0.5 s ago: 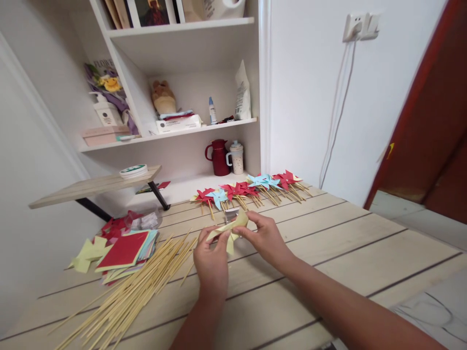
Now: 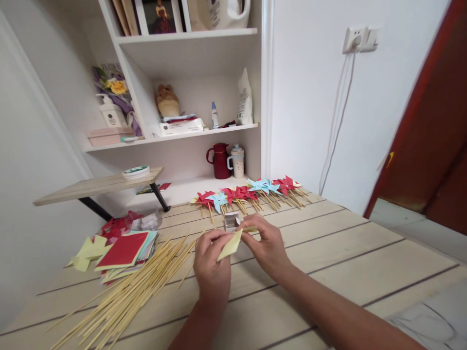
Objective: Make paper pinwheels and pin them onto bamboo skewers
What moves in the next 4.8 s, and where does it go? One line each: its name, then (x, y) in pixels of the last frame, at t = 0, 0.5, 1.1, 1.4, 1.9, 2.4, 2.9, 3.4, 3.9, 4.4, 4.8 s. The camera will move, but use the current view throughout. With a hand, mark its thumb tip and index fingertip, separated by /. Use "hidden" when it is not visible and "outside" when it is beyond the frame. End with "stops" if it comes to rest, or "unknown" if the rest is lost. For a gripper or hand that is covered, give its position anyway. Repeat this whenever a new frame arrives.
yellow paper pinwheel: (231, 243) (237, 251) (236, 248) (243, 224) (240, 230) (242, 223) (252, 212) (256, 209) (255, 208) (258, 207) (253, 211)
bamboo skewer: (189, 272) (189, 272) (189, 272) (189, 272) (186, 273) (208, 279) (222, 270) (236, 257) (228, 260) (228, 259) (227, 252)
left hand: (227, 241)/(236, 236) (227, 247)/(239, 243) (231, 246)/(237, 239) (175, 233)/(182, 229) (184, 280)/(180, 285) (177, 293)/(183, 300) (218, 285)/(226, 280) (243, 261)/(248, 256) (226, 264)/(224, 263) (220, 261)/(222, 265) (220, 255)/(222, 260)
right hand: (240, 231)/(240, 232) (243, 237)/(239, 241) (245, 235)/(240, 239) (251, 222)/(251, 223) (245, 228)/(246, 228) (247, 222)/(250, 221) (254, 215)/(259, 213) (257, 212)/(262, 209) (256, 212)/(261, 209) (257, 211)/(261, 209) (252, 214)/(256, 212)

